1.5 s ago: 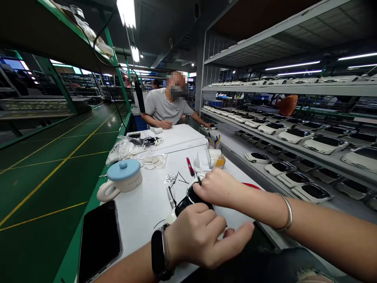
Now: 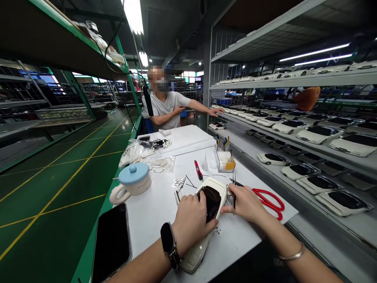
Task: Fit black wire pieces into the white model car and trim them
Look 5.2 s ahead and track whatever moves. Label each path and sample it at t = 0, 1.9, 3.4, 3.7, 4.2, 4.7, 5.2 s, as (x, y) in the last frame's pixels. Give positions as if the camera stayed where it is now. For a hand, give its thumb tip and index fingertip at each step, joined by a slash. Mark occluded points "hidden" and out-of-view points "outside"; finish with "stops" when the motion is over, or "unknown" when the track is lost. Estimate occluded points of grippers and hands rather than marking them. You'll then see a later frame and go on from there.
white model car: (204, 218) (187, 225) (201, 204) stops
black tweezers: (234, 195) (228, 271) (205, 184) (204, 188) (205, 194) (202, 187) (207, 194)
left hand: (216, 220)/(203, 195) (196, 244)/(172, 216) (180, 207)/(181, 188) (181, 207)/(183, 194) (181, 206)/(183, 197) stops
right hand: (220, 208)/(232, 197) outside (195, 192)/(202, 192) (196, 192)/(204, 192) (197, 200)/(201, 200) (194, 193)/(201, 191) (197, 198)/(203, 200)

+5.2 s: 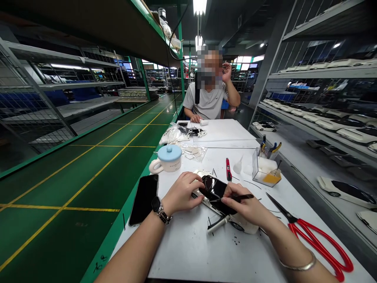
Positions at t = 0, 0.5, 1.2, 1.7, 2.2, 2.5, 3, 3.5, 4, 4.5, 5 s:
black tweezers: (234, 198) (240, 197) (234, 190) (243, 193) (258, 196) (255, 208) (225, 161) (214, 164) (213, 161) stops
left hand: (202, 195)/(205, 190) (208, 199)/(210, 199) (213, 207)/(213, 213) (211, 197)/(213, 199) (213, 196)/(215, 200) (215, 207)/(216, 211) (217, 210)/(217, 214) stops
right hand: (223, 198)/(228, 202) (229, 196)/(236, 199) (223, 187)/(233, 191) (231, 187)/(243, 191) (244, 232)/(249, 216) (252, 236)/(250, 213) (221, 157)/(214, 161) (209, 168)/(213, 165) (208, 164)/(213, 162) stops

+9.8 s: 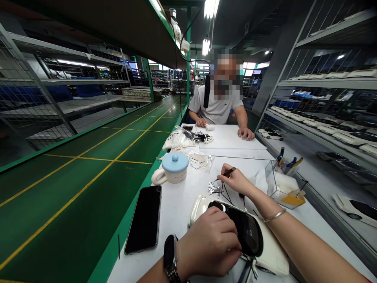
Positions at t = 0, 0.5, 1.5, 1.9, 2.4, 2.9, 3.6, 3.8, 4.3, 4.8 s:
black tweezers: (225, 175) (225, 177) (285, 216) (304, 272) (298, 275) (294, 273) (302, 282) (302, 273) (303, 266) (312, 272)
tiny silver part: hidden hidden (242, 205) (249, 237) (245, 238) (243, 236) (244, 241) (246, 233) (250, 236) (240, 261)
left hand: (240, 249)/(239, 251) (240, 248)/(239, 251) (239, 233)/(240, 238) (247, 243)/(247, 248) (248, 243)/(247, 249) (248, 243)/(246, 248) (248, 243)/(246, 247) (245, 249)/(247, 225) (239, 240)/(237, 244) (234, 263)/(242, 269)
right hand: (218, 177)/(224, 177) (219, 180)/(223, 178) (273, 208)/(283, 218) (294, 259)/(302, 277) (290, 263)/(299, 281) (286, 261)/(295, 280) (289, 273)/(295, 281) (289, 264)/(294, 272) (298, 265)/(304, 272) (331, 266)/(303, 261)

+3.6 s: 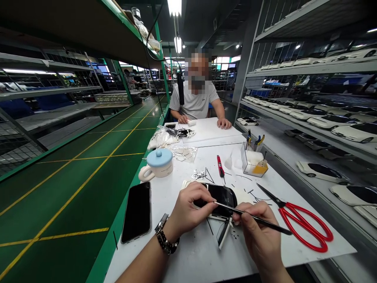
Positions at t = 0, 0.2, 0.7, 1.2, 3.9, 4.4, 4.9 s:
black tweezers: (254, 219) (255, 212) (261, 209) (277, 219) (263, 217) stops
red-handled scissors: (296, 217) (296, 217) (296, 217) (296, 217) (258, 210) (256, 212) (302, 214)
tiny silver part: (215, 203) (216, 197) (218, 197) (215, 219) (212, 221) (213, 220) (212, 217)
left hand: (216, 202)/(215, 205) (216, 207)/(215, 190) (214, 205)/(213, 208) (211, 222)/(217, 224) (213, 230)/(215, 232) (213, 231)/(216, 232) (210, 229)/(210, 248)
right hand: (244, 214)/(248, 218) (244, 208)/(248, 213) (250, 207)/(254, 210) (283, 209)/(267, 211) (285, 218)/(262, 221) (282, 223)/(264, 222) (303, 217)/(307, 213)

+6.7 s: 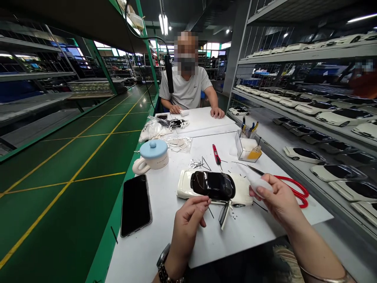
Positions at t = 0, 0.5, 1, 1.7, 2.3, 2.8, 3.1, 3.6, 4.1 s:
small white glue bottle: (258, 183) (234, 196) (228, 197) (228, 197) (229, 196) (254, 155) (222, 150) (220, 148) (220, 148)
right hand: (255, 185)/(260, 187) (228, 193)/(236, 200) (225, 194)/(232, 199) (225, 195)/(232, 203) (226, 193)/(233, 202) (253, 152)/(262, 156) (221, 149)/(224, 142) (264, 181)/(258, 181) (277, 195)/(269, 198)

